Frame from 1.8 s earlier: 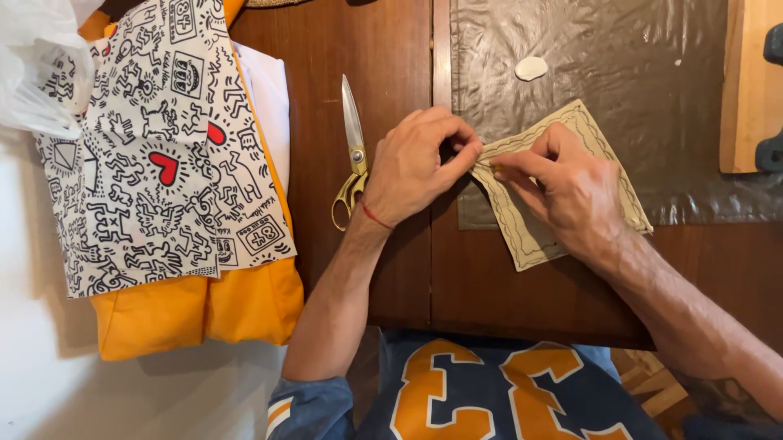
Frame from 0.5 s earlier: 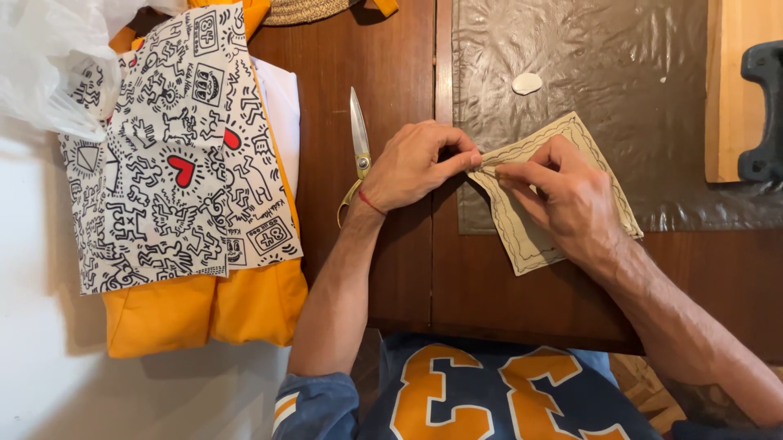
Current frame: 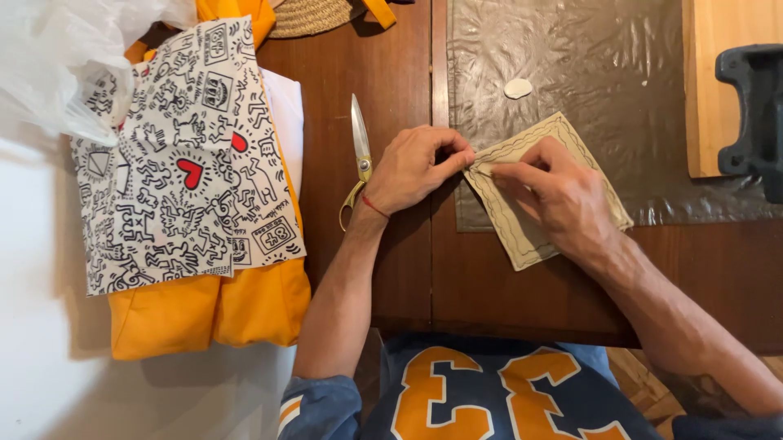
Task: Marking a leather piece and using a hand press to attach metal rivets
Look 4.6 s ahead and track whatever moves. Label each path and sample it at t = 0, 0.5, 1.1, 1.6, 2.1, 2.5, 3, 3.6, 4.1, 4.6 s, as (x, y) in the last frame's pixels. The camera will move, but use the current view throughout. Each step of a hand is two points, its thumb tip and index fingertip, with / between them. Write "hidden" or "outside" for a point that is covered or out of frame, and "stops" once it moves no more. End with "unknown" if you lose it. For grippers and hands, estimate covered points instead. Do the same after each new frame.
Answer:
beige stitched leather square: (546, 193) (551, 198) (553, 198) (554, 197) (558, 196) stops
yellow-handled seam ripper: (491, 174) (544, 194) (530, 183) (523, 186) (519, 184) (507, 177) (507, 175) (516, 170) stops
left hand: (474, 158)/(468, 160) (510, 257)/(491, 253) (483, 166)/(475, 169) (482, 166)/(480, 162) (484, 166)/(483, 165) (492, 180)/(489, 133) (491, 179)/(489, 110) (497, 165)/(474, 102) (500, 167)/(485, 111) (500, 166)/(493, 110)
right hand: (506, 178)/(497, 178) (537, 202)/(534, 190) (516, 181)/(516, 178) (510, 188)/(512, 180) (510, 186)/(513, 181) (513, 182)/(511, 175) (505, 178)/(506, 169) (508, 175)/(510, 161) (508, 175)/(514, 162) (506, 174)/(516, 165)

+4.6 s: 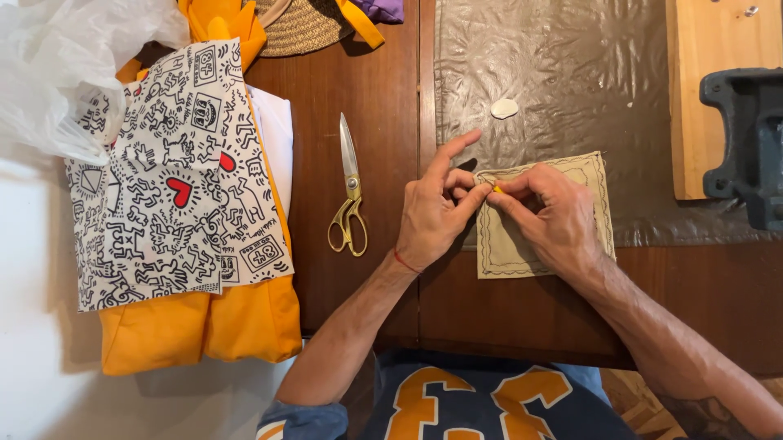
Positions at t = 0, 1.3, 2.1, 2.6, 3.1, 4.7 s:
beige stitched leather square: (544, 218) (543, 216) (542, 218) (538, 221) (530, 216) (523, 214)
yellow-handled seam ripper: (498, 189) (504, 198) (504, 197) (541, 161) (476, 49) (458, 61)
left hand: (483, 189)/(474, 134) (477, 182)/(460, 151) (474, 181)/(461, 158) (474, 188)/(482, 172) (463, 186)/(465, 181) (459, 183)/(460, 164)
right hand: (490, 195)/(500, 186) (490, 196)/(501, 194) (491, 194)/(501, 188) (550, 160)/(546, 153) (482, 52)/(490, 46) unknown

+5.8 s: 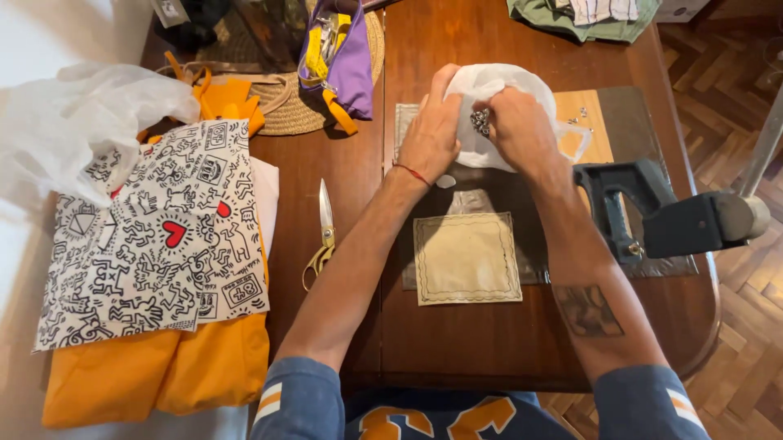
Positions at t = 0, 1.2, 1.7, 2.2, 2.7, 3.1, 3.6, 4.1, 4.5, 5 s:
beige stitched leather square: (466, 258) (464, 250) (452, 249) (452, 250) (446, 257) (454, 246) (459, 239) (472, 256) (537, 326) (553, 310)
white plastic bag of metal rivets: (499, 116) (478, 107) stops
small silver rivet: hidden hidden (420, 205) (422, 211) (443, 244) (451, 245) (489, 269) (534, 297) (580, 327) (617, 278)
left hand: (446, 131)/(459, 105) (419, 217)/(416, 209) (423, 214)/(419, 199) (423, 216)/(421, 207) (431, 249)/(439, 248) (440, 242)/(445, 244) (448, 246)/(449, 246) (470, 282)/(477, 279) (571, 331)/(592, 296) (617, 283)/(614, 283)
right hand: (494, 116)/(481, 111) (450, 197)/(444, 187) (423, 209)/(442, 199) (429, 210)/(429, 208) (444, 243)/(450, 241) (447, 243)/(456, 239) (449, 243)/(460, 251) (484, 266)/(487, 272) (580, 313)/(579, 316) (615, 284)/(617, 284)

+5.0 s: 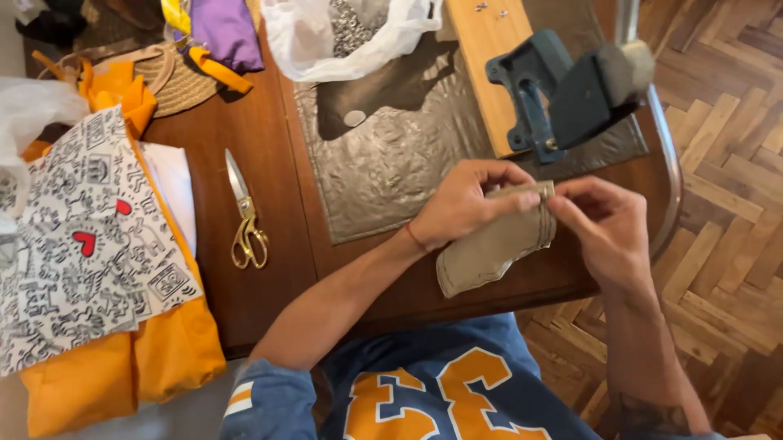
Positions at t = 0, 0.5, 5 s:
beige stitched leather square: (497, 240) (520, 203) (526, 206)
left hand: (536, 198)/(538, 198) (545, 143)/(540, 143) (552, 10)/outside
right hand: (549, 198)/(552, 197) (562, 140)/(570, 157) unknown

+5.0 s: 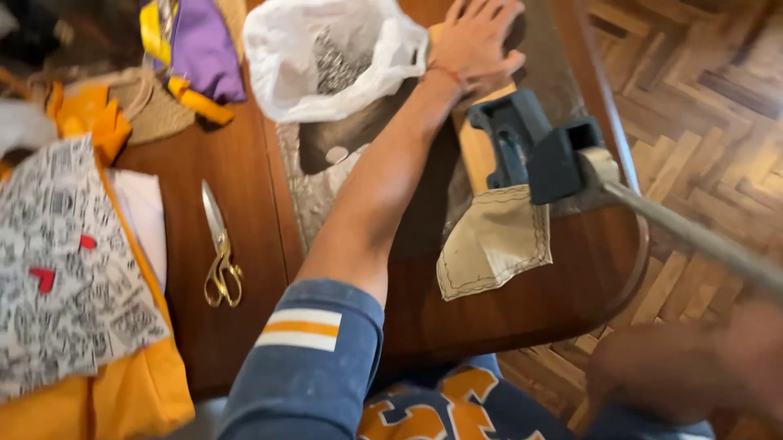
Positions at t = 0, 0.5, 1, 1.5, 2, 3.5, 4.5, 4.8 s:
beige stitched leather square: (494, 241) (494, 241) (491, 246) (432, 273) (368, 259) (362, 246) stops
small silver rivet: hidden hidden hidden (394, 312) (328, 309) (316, 304) stops
left hand: (522, 51)/(523, 9) (491, 42)/(491, 28) (507, 214)/(512, 187) (386, 262)/(374, 283) (312, 273)/(301, 290) (309, 217)/(302, 216) (300, 214)/(296, 194) (298, 210)/(299, 193)

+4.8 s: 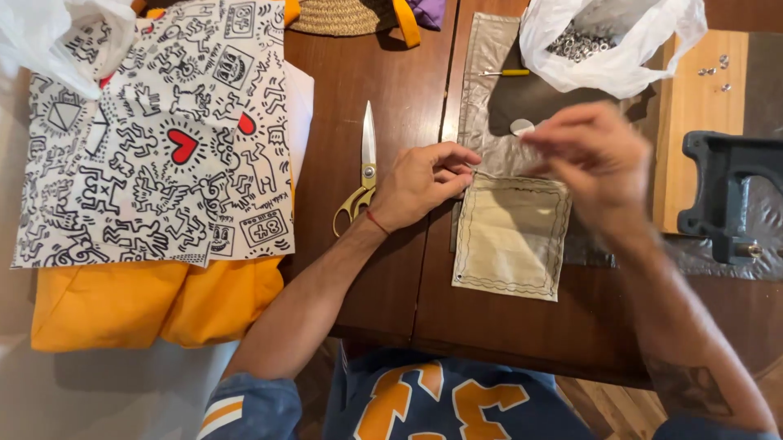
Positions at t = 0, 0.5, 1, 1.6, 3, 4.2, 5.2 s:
beige stitched leather square: (511, 236) (504, 239) (502, 241) (505, 237) (538, 196) (555, 209) (538, 211)
small silver rivet: (521, 139) (482, 173) (483, 184) (482, 191) (510, 222) hidden hidden
left hand: (470, 178)/(477, 161) (466, 178)/(474, 164) (469, 174)/(474, 164) (480, 194)/(488, 184) (510, 230)/(509, 236) (514, 246)/(523, 245) (518, 260)/(514, 264)
right hand: (532, 143)/(530, 133) (491, 185)/(491, 177) (483, 188)/(490, 183) (475, 184)/(488, 162) (514, 227)/(513, 223) (546, 241)/(528, 245) (520, 256)/(525, 259)

